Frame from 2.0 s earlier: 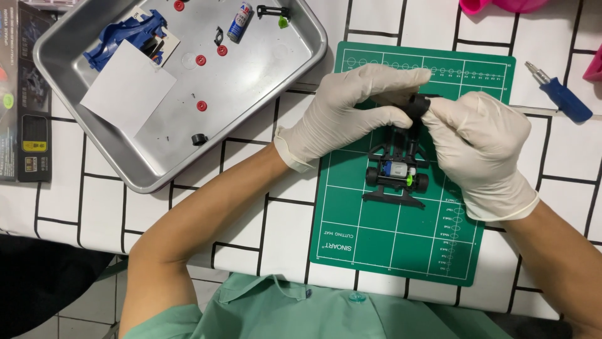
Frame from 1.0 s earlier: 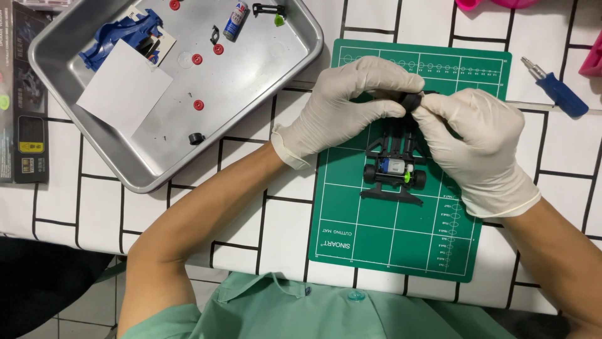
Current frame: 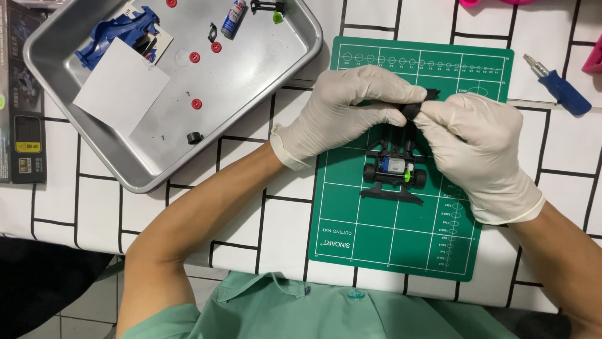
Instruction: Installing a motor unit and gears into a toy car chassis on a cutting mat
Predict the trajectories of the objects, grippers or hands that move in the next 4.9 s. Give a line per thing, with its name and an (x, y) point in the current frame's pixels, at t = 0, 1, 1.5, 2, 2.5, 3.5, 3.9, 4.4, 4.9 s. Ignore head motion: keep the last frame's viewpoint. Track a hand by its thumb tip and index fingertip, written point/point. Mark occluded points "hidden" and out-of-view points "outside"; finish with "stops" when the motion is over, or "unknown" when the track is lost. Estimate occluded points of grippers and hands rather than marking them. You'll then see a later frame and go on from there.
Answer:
black wheel on metal axle: (411, 111) (411, 113) (411, 116) (416, 108) (416, 109) (413, 113) (415, 116) (413, 116) (415, 100)
left hand: (409, 125)/(415, 92) (410, 124)/(416, 96) (412, 130)/(417, 100) (413, 121)/(427, 88) (411, 123)/(422, 89) (417, 122)/(423, 92) (413, 125)/(422, 97) (411, 125)/(429, 97) (406, 97)/(418, 65)
right hand: (422, 104)/(423, 121) (425, 105)/(423, 123) (419, 109)/(424, 127) (423, 102)/(426, 113) (421, 109)/(422, 111) (415, 106)/(413, 112) (418, 107)/(417, 118) (421, 103)/(423, 119) (442, 90)/(439, 83)

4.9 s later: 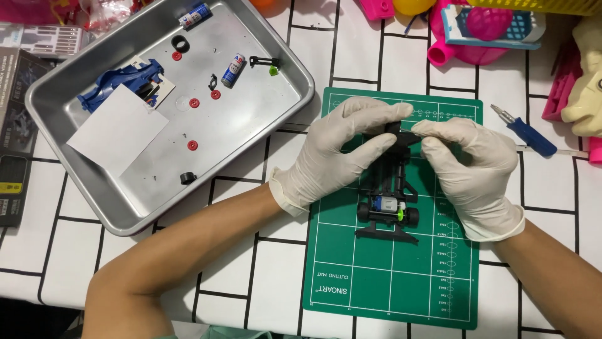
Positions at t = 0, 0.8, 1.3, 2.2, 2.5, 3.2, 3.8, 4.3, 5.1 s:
black wheel on metal axle: (403, 140) (403, 145) (417, 154) (432, 137) (433, 139) (432, 141) (437, 151) (435, 156) (431, 156)
small black wheel: (187, 178) (187, 178) (187, 178) (187, 178) (232, 169) (349, 145) (354, 144) (358, 147) hidden
left hand: (394, 138)/(403, 109) (403, 163)/(411, 129) (409, 174)/(418, 134) (189, 156)/(164, 172) (176, 175)/(189, 176) (353, 157)/(360, 134) (354, 153)/(361, 133) (357, 156)/(367, 137) (356, 157)/(377, 138)
right hand: (425, 132)/(422, 126) (417, 139)/(426, 137) (425, 143)/(425, 142) (436, 126)/(431, 126) (434, 126)/(427, 128) (438, 133)/(430, 136) (450, 148)/(434, 145) (449, 153)/(437, 151) (442, 153)/(431, 151)

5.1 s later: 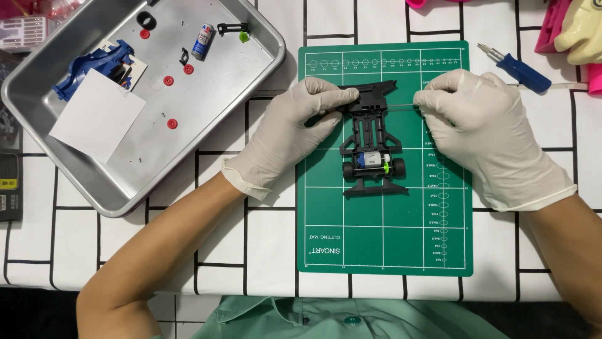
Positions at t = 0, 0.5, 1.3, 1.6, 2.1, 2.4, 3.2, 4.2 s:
black wheel on metal axle: (418, 106) (414, 107) (408, 107) (404, 106) (401, 105) (398, 107) (399, 108) (403, 105)
left hand: (337, 116)/(355, 92) (338, 116)/(358, 93) (338, 117)/(358, 94) (340, 117)/(352, 92) (335, 117)/(346, 92) (336, 118)/(348, 94) (339, 119)/(351, 97) (331, 114)/(341, 85)
right hand: (429, 103)/(417, 102) (421, 103)/(412, 102) (414, 104)/(407, 101) (406, 110)/(401, 94) (411, 106)/(400, 94) (402, 107)/(393, 95) (394, 109)/(398, 99) (396, 111)/(406, 94)

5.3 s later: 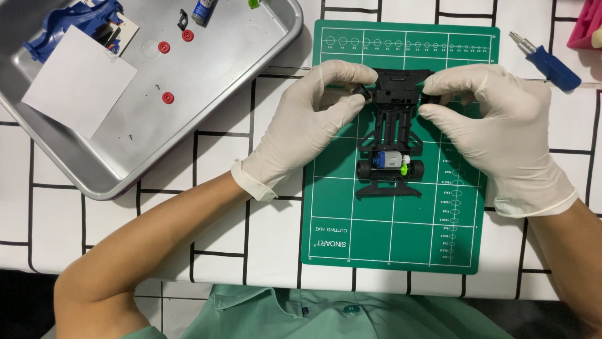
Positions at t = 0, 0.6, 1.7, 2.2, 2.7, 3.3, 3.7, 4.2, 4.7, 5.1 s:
left hand: (360, 96)/(373, 79) (361, 99)/(373, 80) (360, 97)/(366, 78) (358, 101)/(367, 80) (361, 102)/(370, 83) (366, 107)/(372, 84) (366, 112)/(367, 86) (364, 114)/(367, 88) stops
right hand: (418, 102)/(433, 92) (414, 102)/(432, 92) (423, 106)/(435, 79) (424, 108)/(434, 81) (422, 111)/(433, 84) (423, 108)/(434, 82) (423, 109)/(431, 88) (421, 113)/(430, 90) (421, 114)/(429, 93) (419, 119)/(428, 97)

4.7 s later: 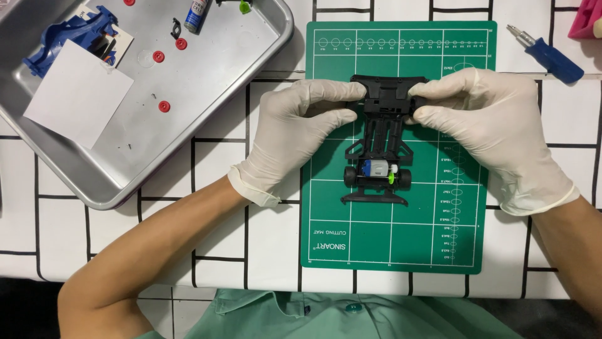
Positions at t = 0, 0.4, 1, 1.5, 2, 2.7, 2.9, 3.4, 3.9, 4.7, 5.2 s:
black wheel on metal axle: (418, 104) (416, 107) (417, 106) (417, 107) (416, 109) stops
right hand: (415, 113)/(422, 91) (412, 118)/(420, 95) (413, 116)/(419, 94) (413, 116)/(417, 94) (411, 120)/(417, 96) (410, 121)/(415, 99) stops

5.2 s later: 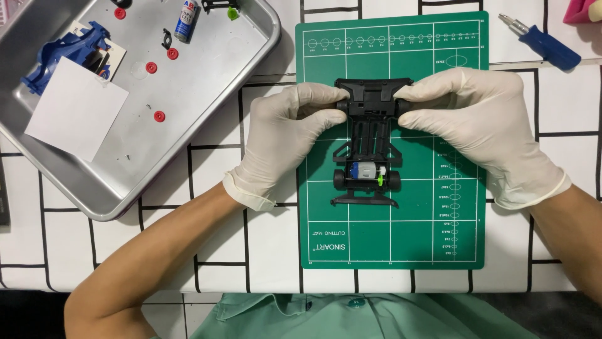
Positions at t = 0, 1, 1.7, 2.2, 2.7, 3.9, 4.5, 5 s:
black toy car chassis with motor: (370, 140) (375, 136) (396, 145) (399, 141) (398, 143) (397, 148) (398, 154) (399, 158)
black wheel on metal axle: (404, 107) (413, 99) (434, 106) (436, 102) (435, 102) (433, 113) stops
small black wheel: (341, 105) (349, 101) (367, 115) (370, 106) (365, 106) (367, 113) (372, 120) (373, 125)
black rubber tire ring: (121, 2) hidden hidden hidden hidden (355, 115) (363, 122) (368, 126)
left hand: (344, 115)/(340, 96) (354, 116)/(349, 89) (371, 132)/(365, 103) unknown
right hand: (400, 120)/(408, 93) (399, 114)/(418, 36) (379, 123)/(394, 68) (390, 112)/(404, 60) (384, 116)/(389, 73) (383, 122)/(379, 79) (380, 122)/(378, 90) (379, 128)/(377, 96)

